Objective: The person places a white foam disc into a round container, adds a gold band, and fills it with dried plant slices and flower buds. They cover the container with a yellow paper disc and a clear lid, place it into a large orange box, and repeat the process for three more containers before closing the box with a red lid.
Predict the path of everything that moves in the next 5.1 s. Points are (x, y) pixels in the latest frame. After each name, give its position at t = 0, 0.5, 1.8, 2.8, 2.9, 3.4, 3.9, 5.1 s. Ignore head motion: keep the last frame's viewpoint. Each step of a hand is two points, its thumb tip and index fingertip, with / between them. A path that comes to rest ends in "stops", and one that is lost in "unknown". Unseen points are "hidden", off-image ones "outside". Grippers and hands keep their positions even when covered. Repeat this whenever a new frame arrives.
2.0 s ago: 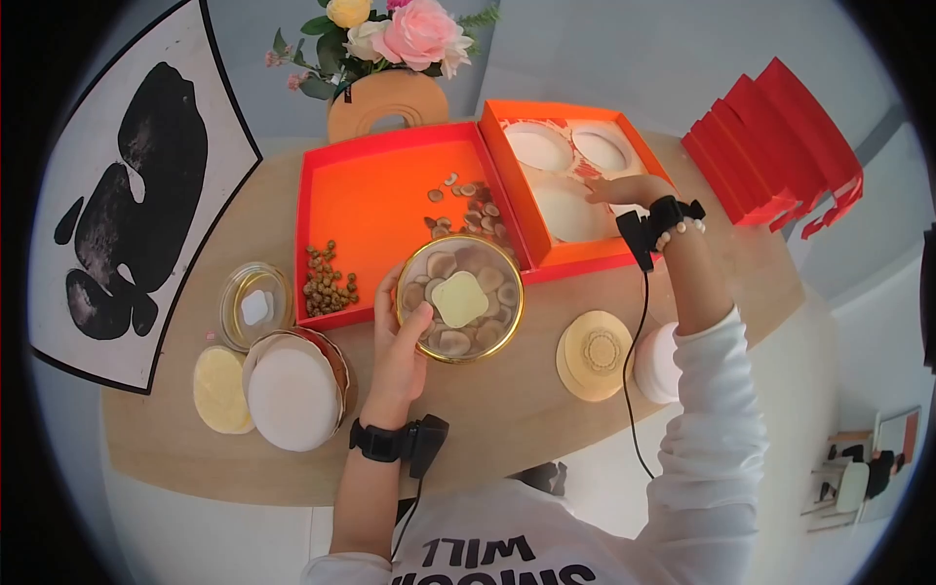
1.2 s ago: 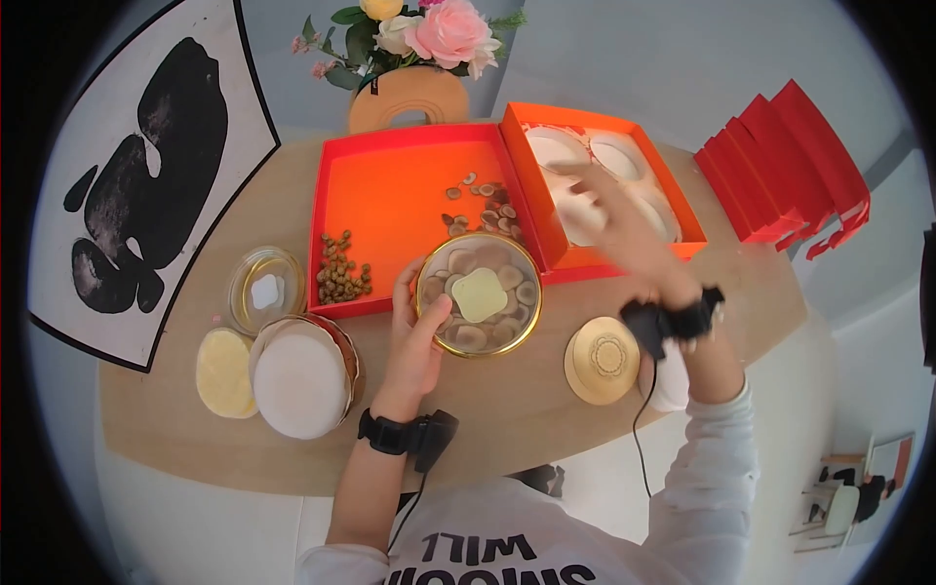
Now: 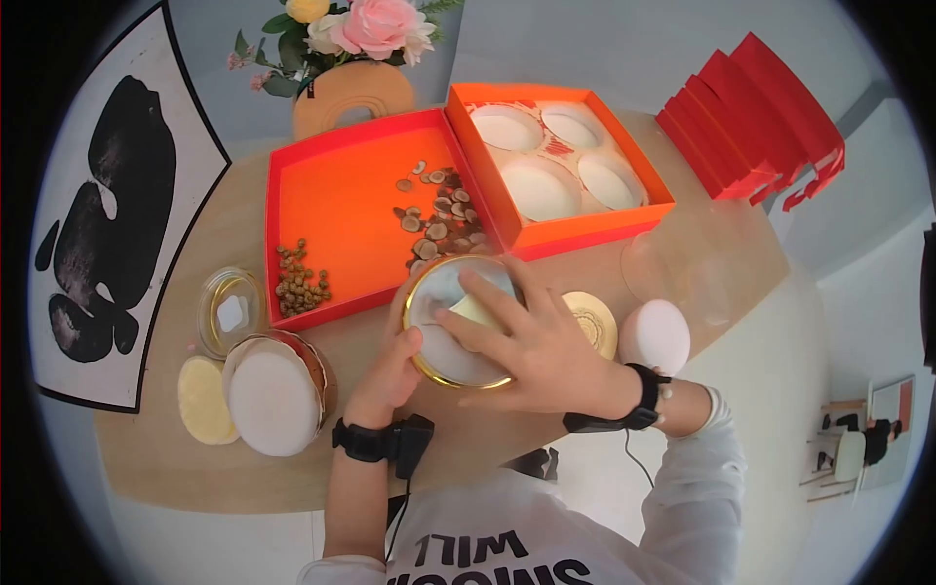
filled round container with gold-rimmed clear lid: (465, 320) (441, 294) (444, 294) (440, 292) (441, 292) (441, 291) (438, 288) (571, 118)
thin white foam disc: (657, 336) (654, 332) (509, 125) (496, 124) (504, 127) stops
thin white foam disc: hidden hidden hidden hidden (563, 127) (556, 118) (556, 107) hidden
left hand: (408, 324)/(424, 274) (377, 302)/(406, 275) (390, 307)/(397, 264) (391, 306)/(395, 267) (389, 307)/(393, 267) (390, 306)/(394, 264) (386, 302)/(391, 267) (355, 290)/(390, 250)
right hand: (481, 381)/(460, 303) (637, 361)/(652, 324) (509, 112)/(512, 115) (518, 137)/(509, 140) (530, 116)/(520, 119) (546, 119)/(547, 122) (483, 181)/(468, 156) (550, 126)/(567, 95)

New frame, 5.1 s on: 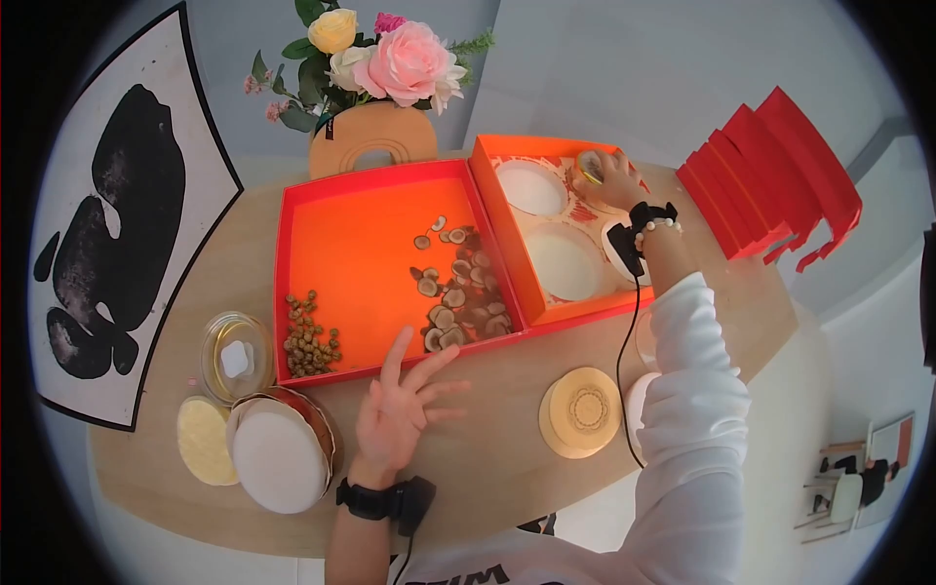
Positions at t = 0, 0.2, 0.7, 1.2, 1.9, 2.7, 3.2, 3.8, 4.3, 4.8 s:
clear round plastic container: hidden hidden hidden hidden (664, 354) (664, 354) (664, 354) (663, 342) (457, 393) (409, 390)
left hand: (369, 375)/(406, 326) (371, 376)/(408, 327) (380, 377)/(422, 339) (303, 520)/(301, 508) (234, 474)/(220, 449) (223, 471)/(205, 447) (388, 458)/(422, 439) (412, 371)/(451, 359) (380, 366)/(454, 341) (360, 365)/(418, 328)
right hand: (575, 186)/(594, 152) (569, 181)/(590, 153) (539, 251)/(530, 198) (386, 454)/(367, 413) (307, 473)/(298, 411) (326, 468)/(313, 412) (651, 383)/(662, 361) (673, 341)/(677, 339) (516, 462)/(505, 455) (441, 468)/(418, 445)

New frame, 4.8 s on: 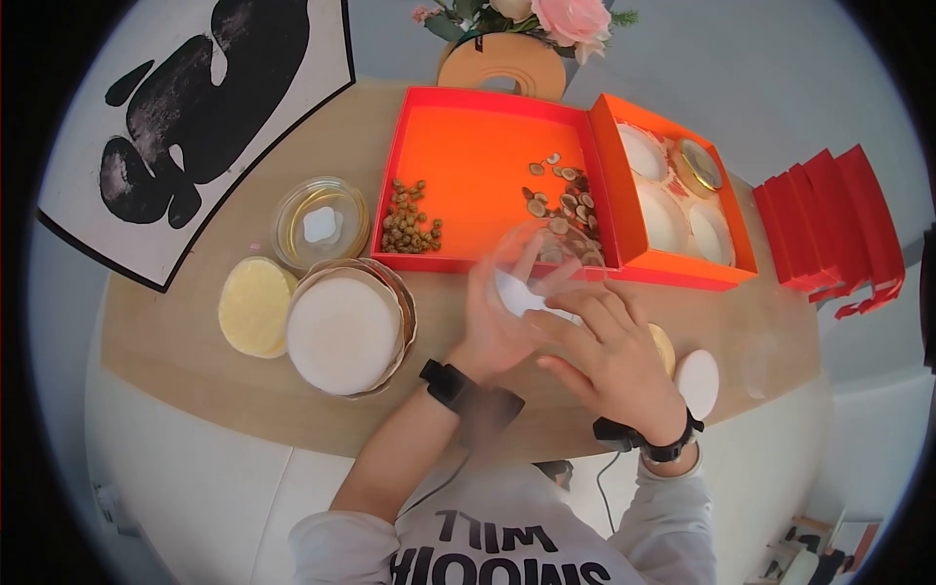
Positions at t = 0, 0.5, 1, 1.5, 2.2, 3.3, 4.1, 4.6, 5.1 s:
clear round plastic container: (537, 278) (544, 275) (548, 280) (552, 283) (558, 287) (552, 289) (553, 288) (552, 289) hidden
thin white foam disc: (698, 385) (704, 372) (710, 359) (678, 296) (555, 293) (546, 294) (548, 292) (547, 293) hidden
right hand: (550, 360)/(542, 328) (633, 346)/(658, 308) (632, 371)/(645, 322) (711, 293)/(709, 284) (680, 335)/(708, 305) (450, 433)/(421, 404) (380, 395)/(383, 393) (387, 376)/(382, 359) (421, 354)/(410, 344)

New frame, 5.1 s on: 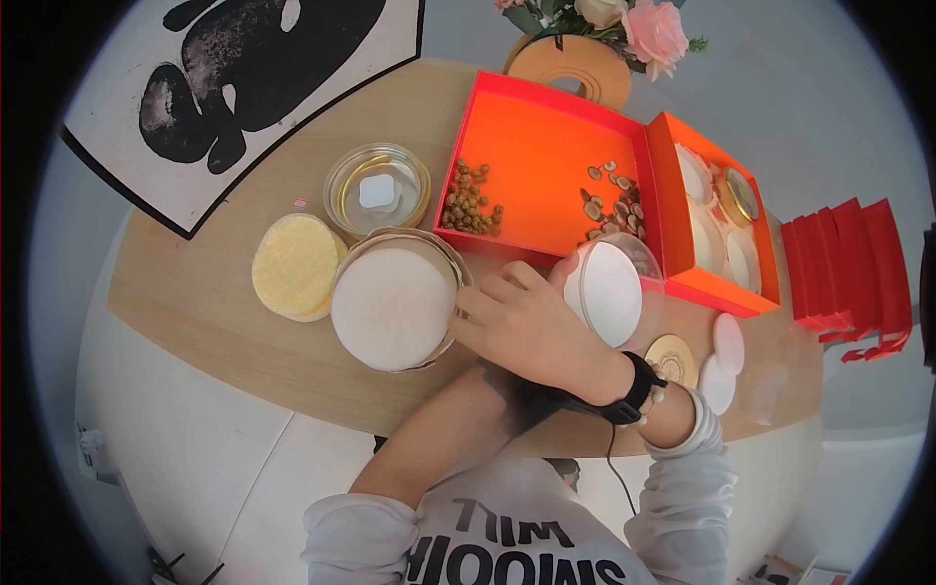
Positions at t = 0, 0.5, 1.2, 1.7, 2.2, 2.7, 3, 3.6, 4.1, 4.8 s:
gold band with white inner side: (402, 297) (400, 294) (395, 296) (620, 212) (635, 259) (629, 272) (621, 281) (611, 287) (611, 289) (667, 270)
right hand: (483, 336)/(474, 325) (477, 335)/(469, 329) (492, 334)/(473, 325) (659, 315)/(667, 297) (674, 330)/(678, 325) (651, 342)/(648, 332) (669, 288)/(687, 273) (662, 256)/(652, 254) (652, 289)/(645, 283) (732, 280)/(728, 255)

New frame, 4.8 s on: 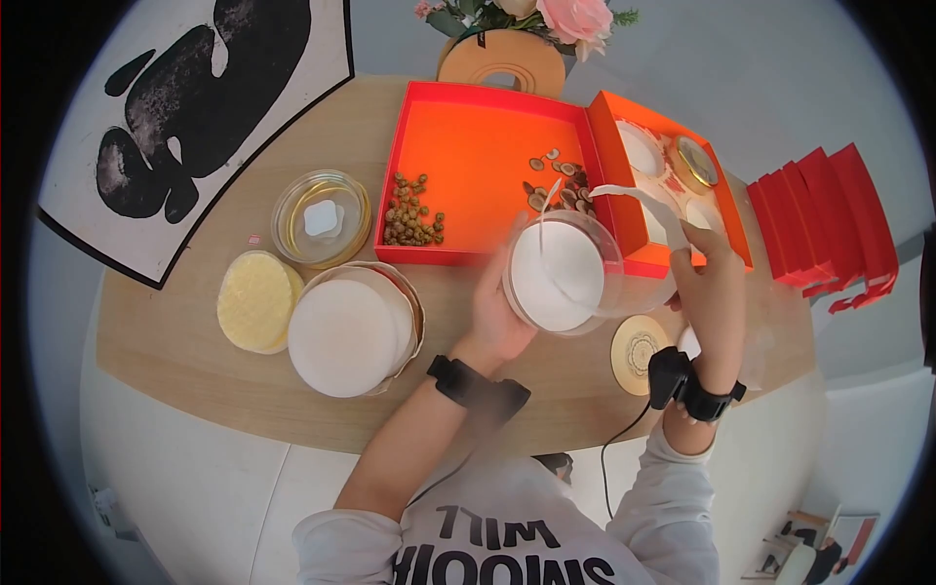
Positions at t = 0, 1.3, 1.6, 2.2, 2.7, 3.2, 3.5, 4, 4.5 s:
gold band with white inner side: (611, 252) (570, 274) (569, 274) (572, 277) (572, 278) (578, 270) (568, 286) (567, 278) (568, 278)
thick white round foam pad: (345, 336) (345, 336) (345, 336) (338, 331) (336, 320) (465, 241) (584, 262) (567, 268) (566, 275)
left hand: (489, 240)/(537, 222) (524, 255)/(538, 221) (521, 253)/(538, 226) (528, 259)/(540, 229) (523, 254)/(545, 233) (525, 268)/(550, 240) (518, 249)/(544, 228) (513, 254)/(543, 236) (520, 254)/(539, 228)
right hand: (684, 251)/(677, 226) (599, 255)/(587, 210) (585, 256)/(586, 197) (364, 362)/(339, 330) (376, 344)/(342, 300) (532, 298)/(509, 243) (630, 307)/(616, 262) (587, 319)/(573, 295) (575, 282)/(570, 226)

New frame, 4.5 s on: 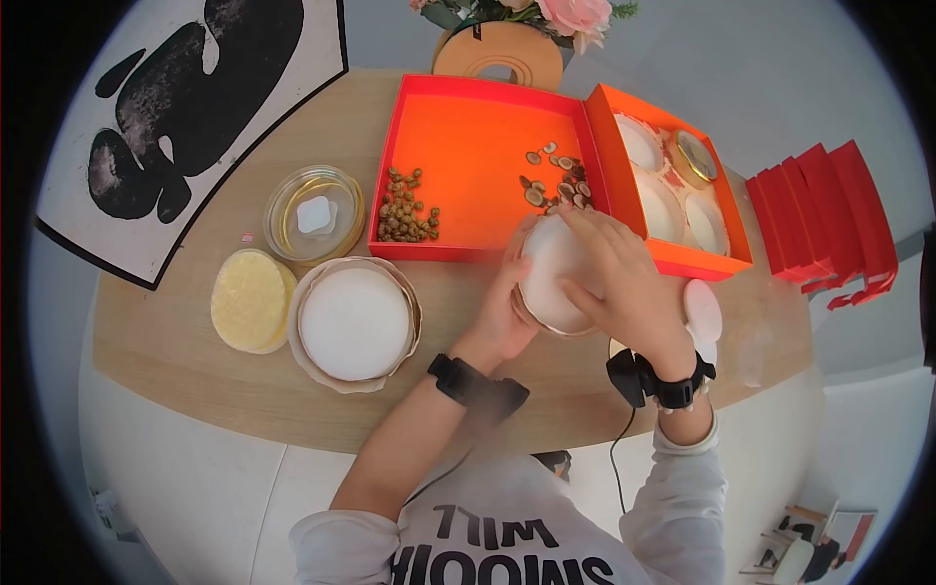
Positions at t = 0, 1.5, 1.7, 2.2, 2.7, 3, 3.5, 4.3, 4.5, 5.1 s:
clear round plastic container: (565, 275) (560, 271) (559, 268) (561, 269) (554, 260) (554, 258) (555, 258) (557, 253) (557, 256) (562, 259)
gold band with white inner side: (566, 275) (564, 269) (562, 266) (562, 268) (554, 258) (554, 258) (555, 258) (558, 252) (560, 255) (563, 259)
thick white round foam pad: (565, 272) (559, 270) (557, 269) (558, 268) (554, 262) (554, 261) (556, 261) (554, 255) (556, 257) (560, 261)
left hand: (517, 250)/(536, 224) (511, 249)/(541, 234) (510, 249)/(540, 235) (513, 248)/(536, 228) (493, 241)/(536, 225) (494, 239)/(540, 225) (493, 239)/(543, 225) (508, 254)/(553, 264) (513, 247)/(561, 265) (508, 245)/(552, 234)
right hand: (573, 279)/(568, 222) (561, 305)/(537, 273) (562, 303)/(534, 271) (593, 310)/(560, 296) (682, 274)/(676, 259) (632, 365)/(646, 311) (627, 373)/(642, 310) (336, 351)/(322, 335) (335, 357)/(326, 345) (556, 181)/(546, 157)

